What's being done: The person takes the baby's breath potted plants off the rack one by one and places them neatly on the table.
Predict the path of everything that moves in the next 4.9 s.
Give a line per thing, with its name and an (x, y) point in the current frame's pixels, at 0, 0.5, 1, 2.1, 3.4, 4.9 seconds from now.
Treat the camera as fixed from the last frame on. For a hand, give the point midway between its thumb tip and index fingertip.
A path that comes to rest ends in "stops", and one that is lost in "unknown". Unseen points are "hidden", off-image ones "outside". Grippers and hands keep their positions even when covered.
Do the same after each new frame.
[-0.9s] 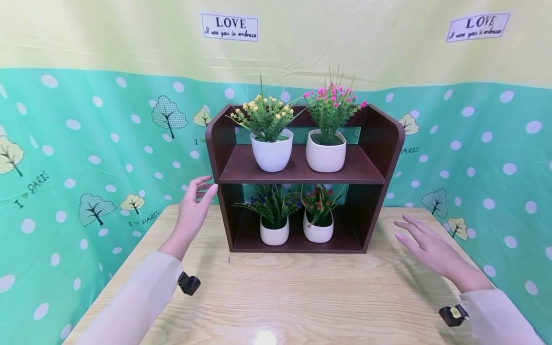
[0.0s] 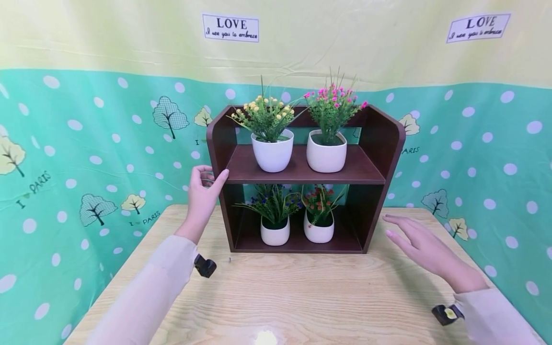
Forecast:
pink-flowered plant in white pot: (328, 137) (328, 137) (328, 137) (328, 137) (328, 138) (345, 148)
right hand: (385, 228) (374, 215) (361, 193) (341, 141) (328, 138) (347, 150)

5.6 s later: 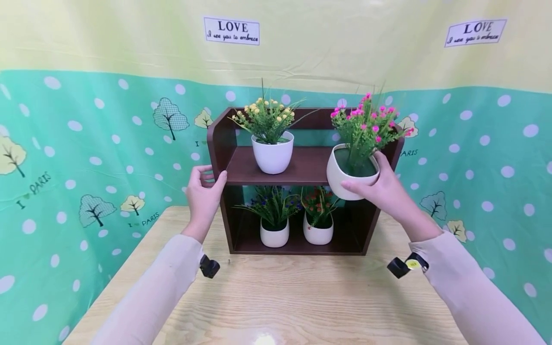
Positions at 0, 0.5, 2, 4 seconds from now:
pink-flowered plant in white pot: (357, 159) (363, 166) (421, 214) (442, 263)
right hand: (357, 163) (363, 173) (425, 218) (452, 267)

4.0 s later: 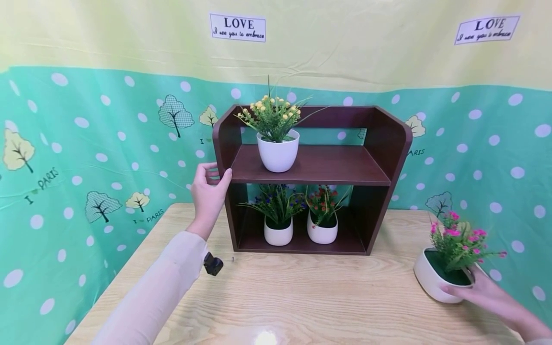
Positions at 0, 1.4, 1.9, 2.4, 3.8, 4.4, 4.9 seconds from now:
right hand: (459, 269) (474, 266) (479, 245) (488, 224) (417, 194) (366, 182) (336, 171)

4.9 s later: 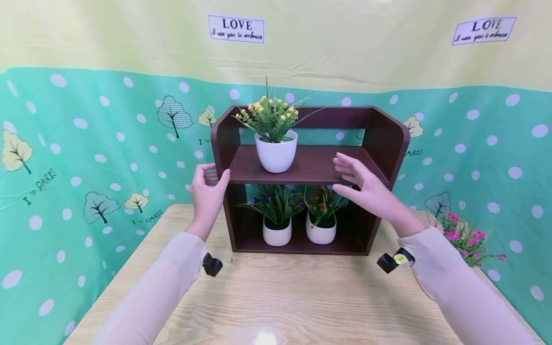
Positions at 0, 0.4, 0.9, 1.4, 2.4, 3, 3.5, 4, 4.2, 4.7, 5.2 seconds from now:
yellow-flowered plant in white pot: (275, 138) (275, 138) (275, 138) (275, 138) (277, 139) (278, 141) (286, 143) (296, 146) (300, 146) (316, 155) (331, 168)
right hand: (334, 171) (313, 159) (294, 147) (287, 140) (281, 139) (283, 141) (292, 145) (303, 148) (309, 148) (318, 162) (336, 173)

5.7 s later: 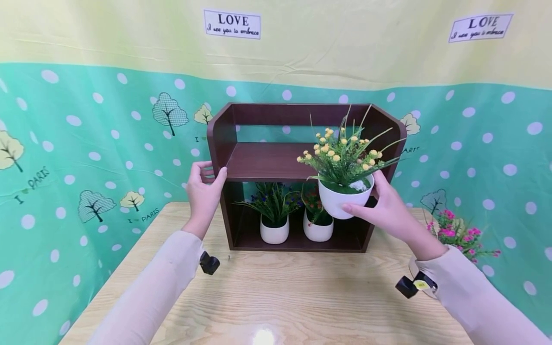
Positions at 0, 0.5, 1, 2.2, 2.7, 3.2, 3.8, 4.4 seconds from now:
yellow-flowered plant in white pot: (345, 180) (359, 198) (375, 223) (387, 258) (389, 261) stops
right hand: (350, 186) (364, 205) (375, 230) (390, 266) (391, 270) (393, 268) (402, 262) (408, 245)

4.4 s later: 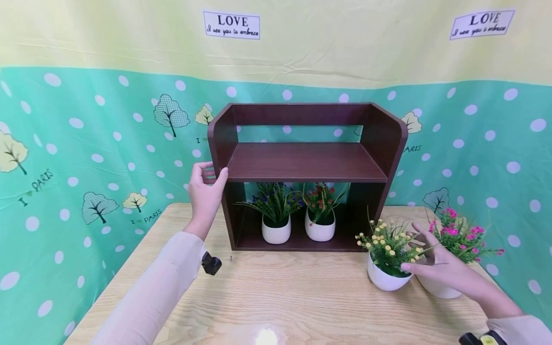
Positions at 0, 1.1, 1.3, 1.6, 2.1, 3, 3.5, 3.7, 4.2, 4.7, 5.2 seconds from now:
left hand: (215, 167) (215, 166) (216, 166) (214, 166) (215, 167) (215, 166) (215, 165) (215, 165) (214, 165) (229, 170) (269, 198)
right hand: (410, 244) (408, 194) (405, 186) (401, 177) (398, 171) (391, 171) stops

